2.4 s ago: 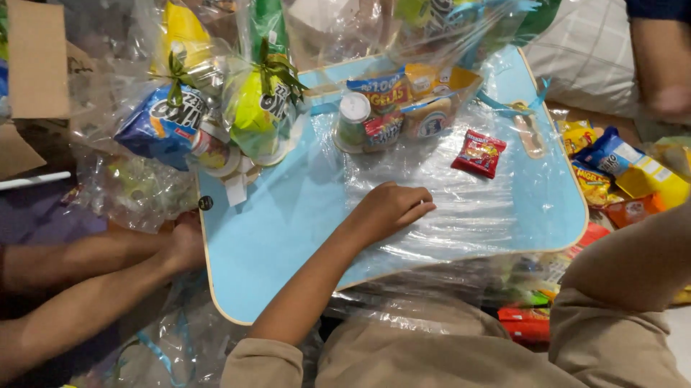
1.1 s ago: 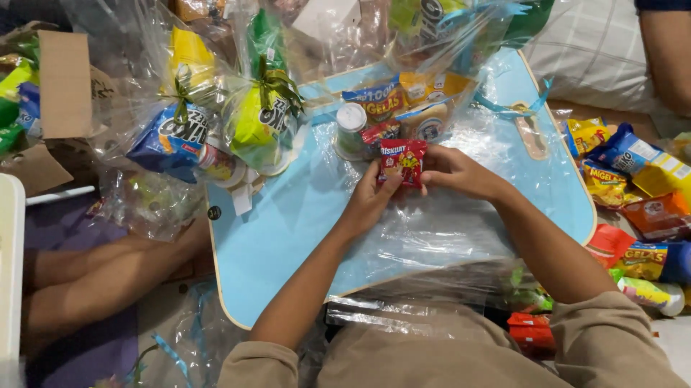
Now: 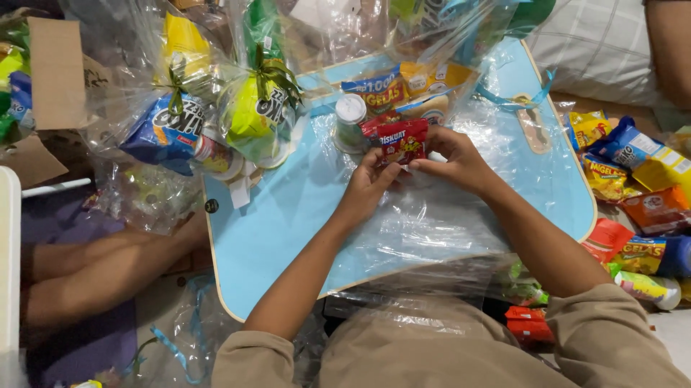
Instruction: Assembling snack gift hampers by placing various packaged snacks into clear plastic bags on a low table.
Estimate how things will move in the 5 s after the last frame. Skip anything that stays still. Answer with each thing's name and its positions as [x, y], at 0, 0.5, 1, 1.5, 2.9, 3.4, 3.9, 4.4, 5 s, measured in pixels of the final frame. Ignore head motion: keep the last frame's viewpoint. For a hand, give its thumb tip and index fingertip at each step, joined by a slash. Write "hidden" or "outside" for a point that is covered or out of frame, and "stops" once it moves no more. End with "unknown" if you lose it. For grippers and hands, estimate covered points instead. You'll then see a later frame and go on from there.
small red Biskuat packet: [402, 143] [404, 143] [404, 143] [402, 142] [403, 167] [406, 168] [408, 159] [413, 150] [401, 171]
right hand: [412, 168]/[412, 145] [416, 165]/[416, 142] [414, 166]/[414, 138] [415, 163]/[414, 135] [420, 155]/[418, 148] [423, 158]/[421, 150] [424, 148]/[425, 140] [427, 144]/[430, 133] [410, 165]/[411, 158]

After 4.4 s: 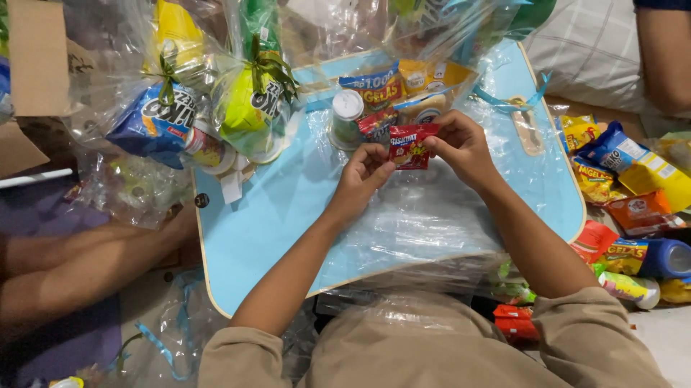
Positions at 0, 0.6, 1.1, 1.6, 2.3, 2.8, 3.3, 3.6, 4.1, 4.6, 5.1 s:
small red Biskuat packet: [410, 147] [398, 167] [395, 172] [395, 172] [394, 172] [394, 172] [394, 173] [395, 172] [398, 169] [403, 164] [409, 161]
left hand: [392, 165]/[387, 153] [391, 166]/[390, 158] [389, 168]/[388, 158] [388, 170]/[389, 159] [388, 170]/[389, 159] [389, 170]/[389, 160] [388, 171]/[389, 159] [388, 170]/[390, 159] [394, 180]/[388, 157] [397, 182]/[385, 160] [393, 180]/[384, 171]
right hand: [425, 141]/[428, 130] [407, 162]/[408, 155] [407, 161]/[409, 153] [409, 161]/[409, 156] [407, 162]/[409, 157] [407, 161]/[409, 157] [407, 161]/[408, 158] [407, 161]/[410, 157] [408, 159]/[408, 154] [410, 154]/[414, 147] [413, 153]/[420, 146]

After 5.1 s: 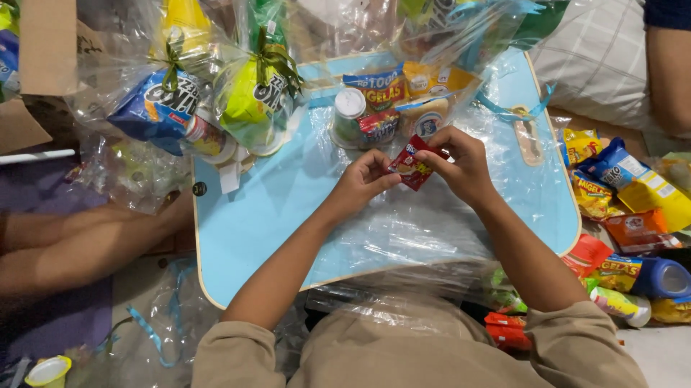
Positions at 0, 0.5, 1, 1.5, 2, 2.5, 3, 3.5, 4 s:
small red Biskuat packet: [415, 163] [410, 152] [400, 148] [396, 144] [399, 158] [398, 170] [395, 176] [399, 173] [400, 172]
left hand: [397, 181]/[388, 172] [392, 169]/[386, 160] [384, 163]/[378, 153] [383, 164]/[379, 151] [391, 172]/[388, 149] [390, 172]/[386, 163] [386, 165]/[381, 167] [390, 168]/[389, 166] [390, 167]/[392, 167]
right hand: [419, 156]/[426, 149] [413, 166]/[419, 137] [404, 169]/[413, 136] [406, 167]/[407, 135] [410, 163]/[408, 147] [408, 163]/[410, 158] stops

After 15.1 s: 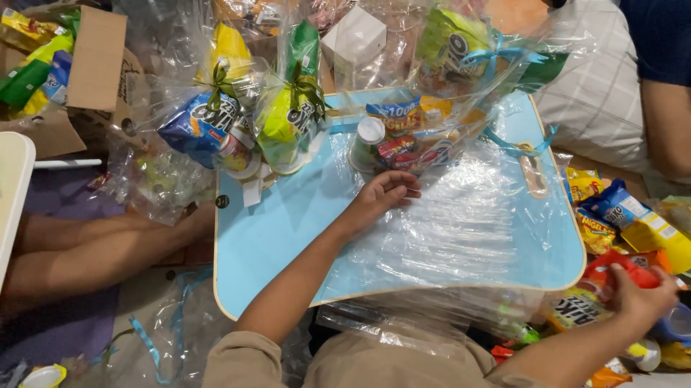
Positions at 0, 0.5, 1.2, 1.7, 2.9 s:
red and orange Taiko snack bag: [588, 299] [540, 225] [428, 232] [426, 220] [436, 222]
left hand: [403, 190]/[412, 177] [400, 185]/[411, 175] [368, 192]/[396, 180] [440, 247]/[447, 216] [438, 235]/[443, 200]
right hand: [619, 267]/[657, 267] [573, 244]/[593, 174] [378, 265]/[356, 225] [434, 239]/[433, 216] [424, 234]/[427, 208]

